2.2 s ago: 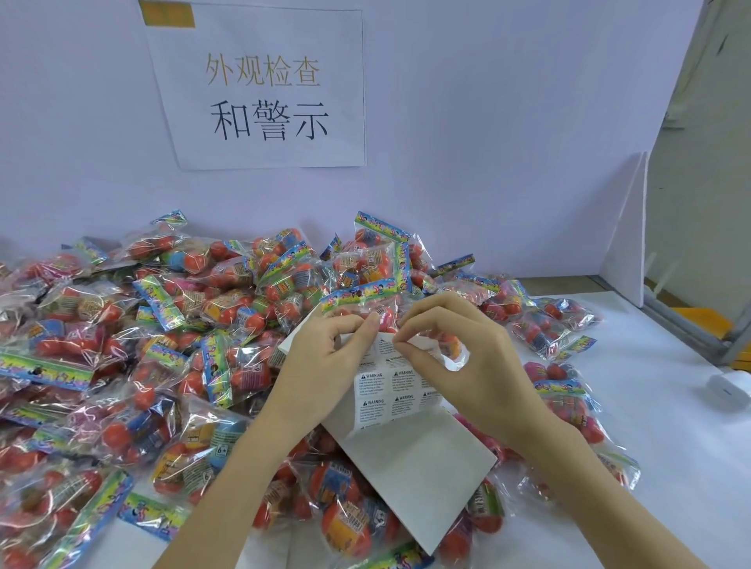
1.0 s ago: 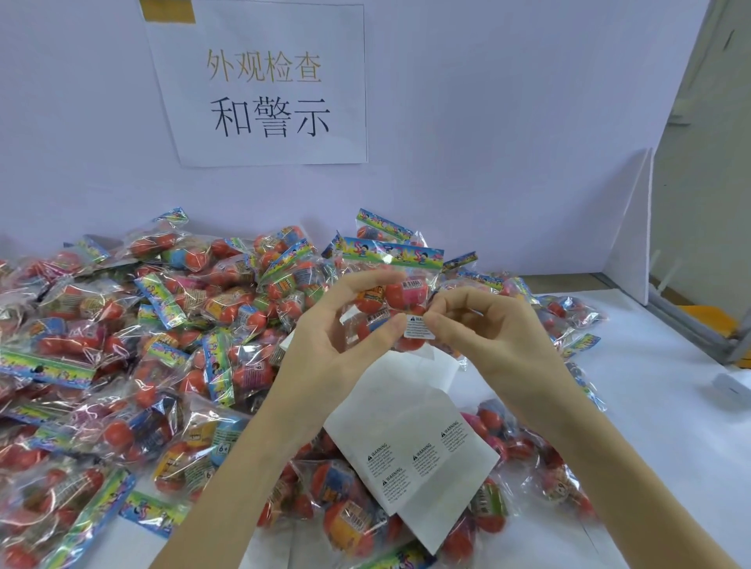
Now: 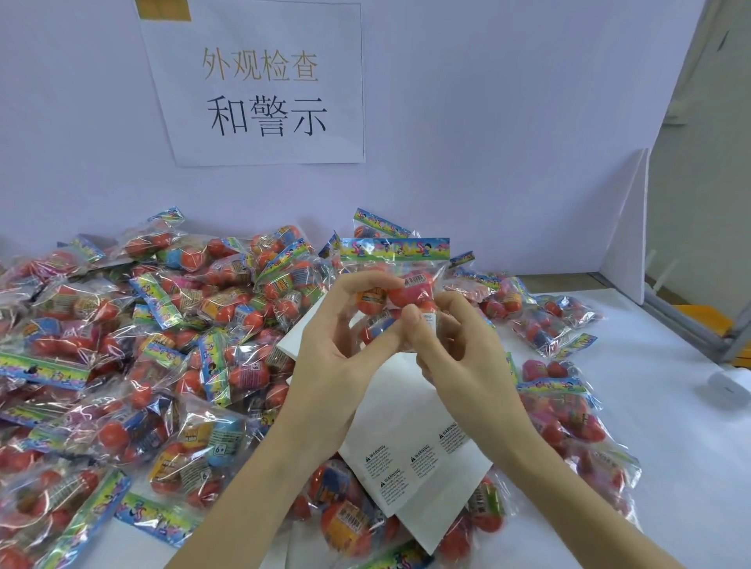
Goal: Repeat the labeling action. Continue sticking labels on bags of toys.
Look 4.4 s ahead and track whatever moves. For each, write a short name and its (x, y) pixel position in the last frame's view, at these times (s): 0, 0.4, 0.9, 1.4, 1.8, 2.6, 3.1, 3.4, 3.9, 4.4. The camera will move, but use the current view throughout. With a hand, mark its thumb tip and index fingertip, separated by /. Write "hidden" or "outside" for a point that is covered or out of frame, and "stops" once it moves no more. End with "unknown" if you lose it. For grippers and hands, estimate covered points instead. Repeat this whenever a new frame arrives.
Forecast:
clear bag of red toy eggs: (395, 289) (385, 285) (387, 288) (368, 323) (708, 189) hidden hidden hidden hidden hidden
clear bag of red toy eggs: hidden hidden hidden hidden (451, 322) (450, 324) (458, 300) (384, 287) (391, 317) (390, 342)
small white warning sticker: (426, 321) (409, 313) (412, 317) (395, 343) hidden hidden hidden hidden hidden hidden
left hand: (413, 323)/(401, 292) (392, 305)/(381, 274) (402, 310)/(397, 273) (357, 292)/(348, 304) (294, 257)/(337, 275) (356, 290)/(376, 329) (372, 305)/(382, 316) (398, 308)/(380, 284) (392, 295)/(387, 291) (361, 284)/(368, 296)
right hand: (407, 308)/(412, 318) (434, 300)/(406, 323) (423, 305)/(392, 299) (407, 318)/(396, 332) (613, 234)/(553, 183) (446, 372)/(446, 314) (473, 328)/(466, 297) (432, 323)/(407, 287) (414, 324)/(406, 306) (435, 308)/(418, 311)

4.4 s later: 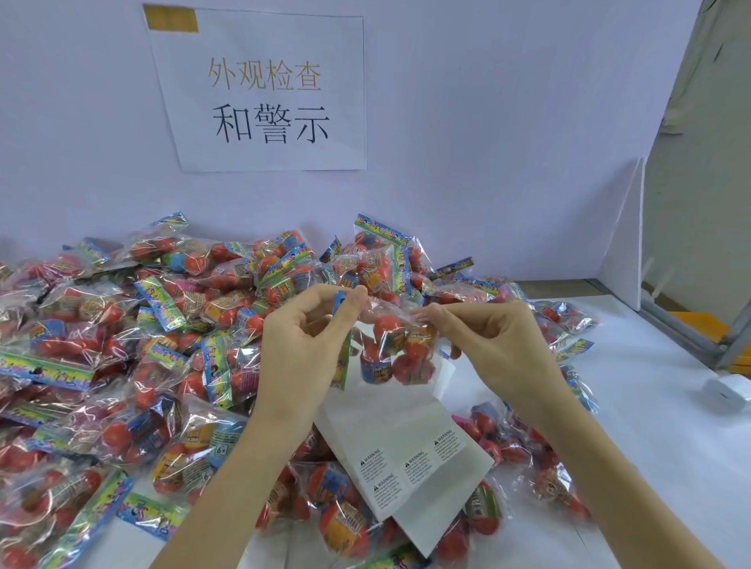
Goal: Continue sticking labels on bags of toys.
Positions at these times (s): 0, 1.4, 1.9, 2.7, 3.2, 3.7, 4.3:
clear bag of red toy eggs: (390, 345) (395, 366) (382, 343) (394, 338) (406, 338) (409, 341) (410, 344)
left hand: (361, 288)/(368, 300) (388, 303)/(393, 326) (357, 298)/(367, 299) (380, 306)/(377, 287) (361, 291)/(364, 307) (369, 302)/(371, 304) (380, 307)/(386, 320)
right hand: (434, 312)/(417, 315) (412, 337)/(399, 344) (451, 290)/(410, 289) (435, 303)/(410, 320) (447, 295)/(433, 294) (452, 301)/(428, 306) (457, 292)/(427, 299)

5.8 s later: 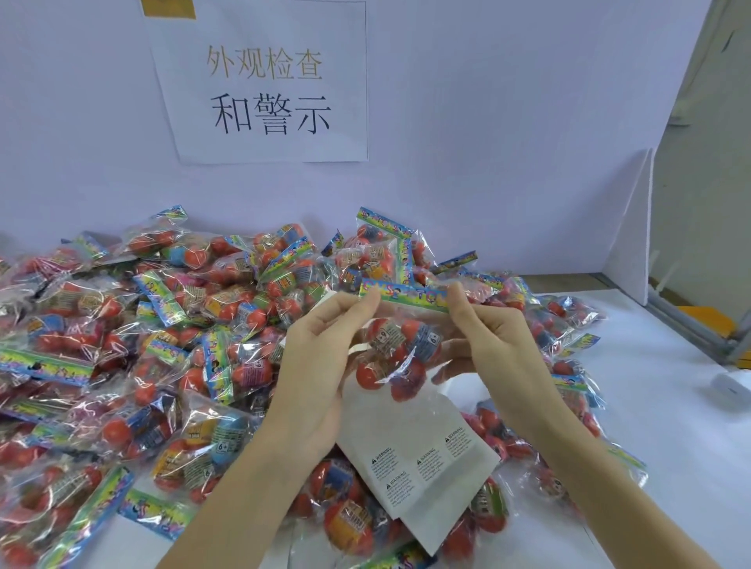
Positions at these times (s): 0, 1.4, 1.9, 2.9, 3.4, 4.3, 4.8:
clear bag of red toy eggs: (399, 339) (371, 317) (386, 288) (383, 313) (371, 311) stops
white sheet of warning labels: (399, 436) (399, 436) (399, 436) (395, 390) (388, 386) stops
left hand: (385, 297)/(387, 313) (313, 270)/(335, 288) (372, 294)/(342, 258) (411, 341)/(399, 314) (379, 308)/(371, 340) (383, 308)/(373, 349) (379, 315)/(378, 344)
right hand: (449, 287)/(410, 324) (415, 339)/(416, 356) (410, 350)/(407, 350) (410, 344)/(407, 350) (392, 357)/(402, 349) (394, 351)/(407, 349) (402, 345)/(399, 340)

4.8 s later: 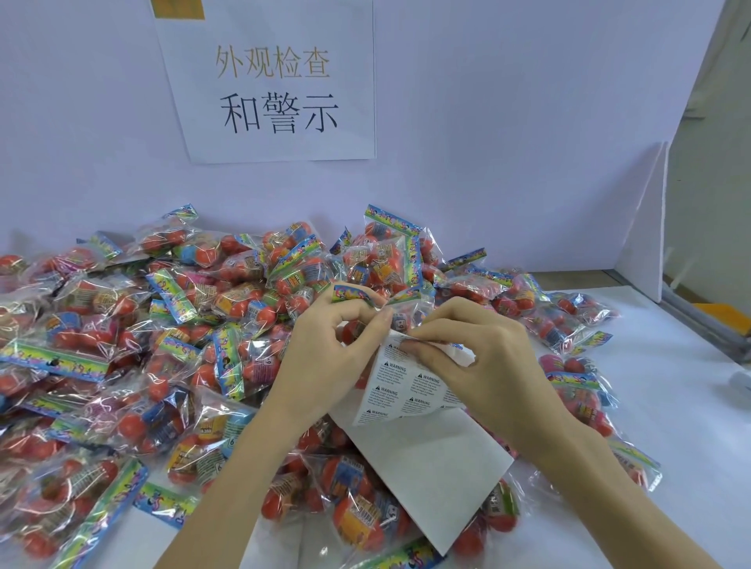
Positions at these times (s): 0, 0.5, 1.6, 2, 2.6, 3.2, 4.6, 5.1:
clear bag of red toy eggs: (381, 311) (381, 325) (372, 275) (360, 276) (388, 287) (386, 281) (391, 329) (409, 293)
white sheet of warning labels: (399, 384) (409, 380) (409, 430) stops
small white warning sticker: (399, 345) (416, 347) (446, 352) (405, 413) (412, 325) (410, 316) (419, 317) hidden
left hand: (388, 312)/(387, 341) (391, 313)/(392, 346) (373, 296)/(379, 265) (382, 313)/(377, 255) (384, 319)/(399, 269) (401, 317)/(398, 262) (353, 270)/(353, 271) (364, 273)/(360, 282)
right hand: (411, 342)/(408, 337) (417, 348)/(435, 340) (442, 343)/(429, 345) (406, 395)/(401, 393) (425, 321)/(432, 283) (425, 311)/(444, 283) (411, 347)/(391, 332) (437, 322)/(427, 277)

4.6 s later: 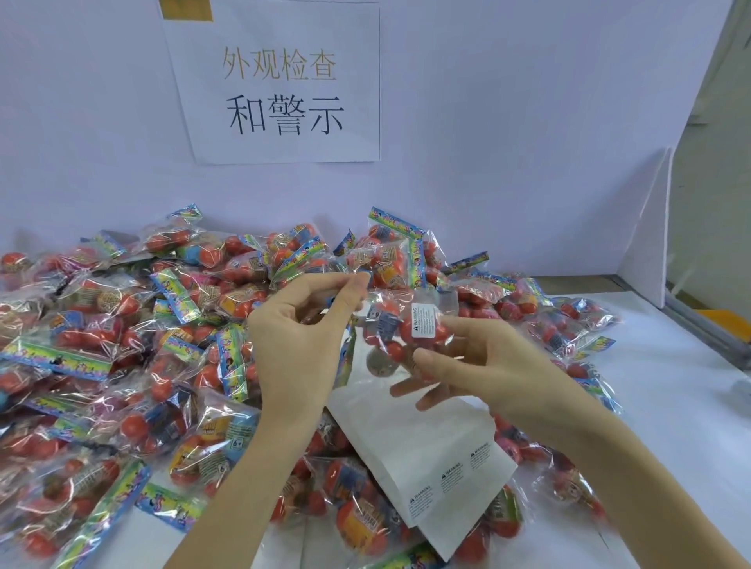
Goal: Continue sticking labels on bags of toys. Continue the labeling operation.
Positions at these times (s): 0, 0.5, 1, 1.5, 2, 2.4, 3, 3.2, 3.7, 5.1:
clear bag of red toy eggs: (395, 332) (414, 297) (416, 298) hidden hidden hidden hidden hidden hidden hidden
clear bag of red toy eggs: hidden hidden hidden hidden (532, 369) (587, 372) (453, 317) (440, 317) (428, 302) (418, 344)
left hand: (358, 273)/(358, 273) (370, 276)/(365, 285) (397, 316)/(385, 274) (360, 293)/(368, 302) (379, 310)/(389, 325) (384, 319)/(393, 335) (419, 348)/(411, 296) (440, 353)/(427, 296) (424, 313)/(402, 300) (390, 301)/(394, 305)
right hand: (416, 350)/(396, 336) (441, 326)/(432, 281) (423, 324)/(412, 319) (514, 264)/(503, 244) (497, 358)/(513, 331) (520, 365)/(508, 350) (486, 287)/(470, 276) (481, 287)/(469, 273) (434, 315)/(418, 300) (454, 304)/(432, 323)

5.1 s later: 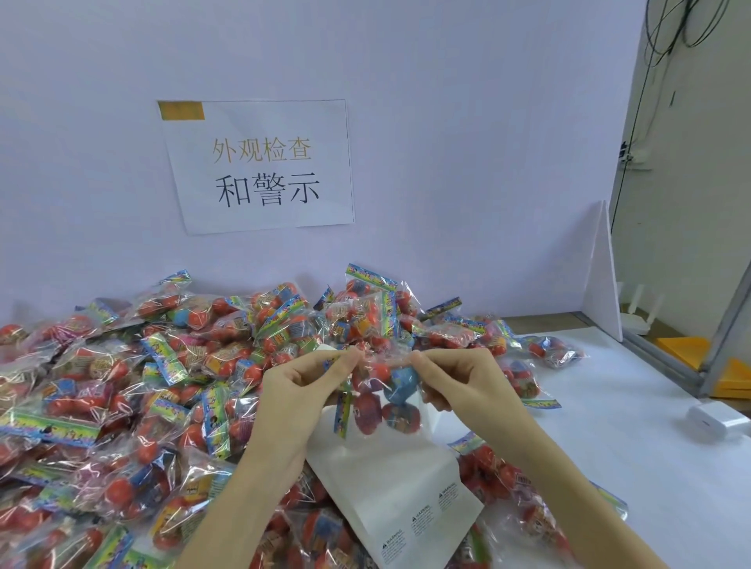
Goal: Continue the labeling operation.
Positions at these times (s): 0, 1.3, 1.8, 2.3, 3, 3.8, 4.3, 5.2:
clear bag of red toy eggs: (381, 393) (392, 366) (379, 343) (347, 348) (369, 376) (358, 369) (363, 374) (356, 336)
white sheet of warning labels: (387, 481) (387, 481) (387, 481) (387, 481) (387, 481) (387, 481) (387, 481) (384, 420)
left hand: (356, 355)/(362, 357) (367, 357)/(370, 347) (335, 344)/(336, 323) (354, 344)/(355, 335) (355, 349)/(346, 353) (323, 336)/(328, 349) (319, 328)/(337, 341) (415, 398)/(394, 350)
right hand: (413, 354)/(395, 372) (430, 333)/(417, 362) (397, 383)/(398, 386) (414, 371)/(380, 335) (416, 345)/(398, 360) (392, 380)/(381, 396) (394, 358)/(389, 395) (406, 387)/(397, 388)

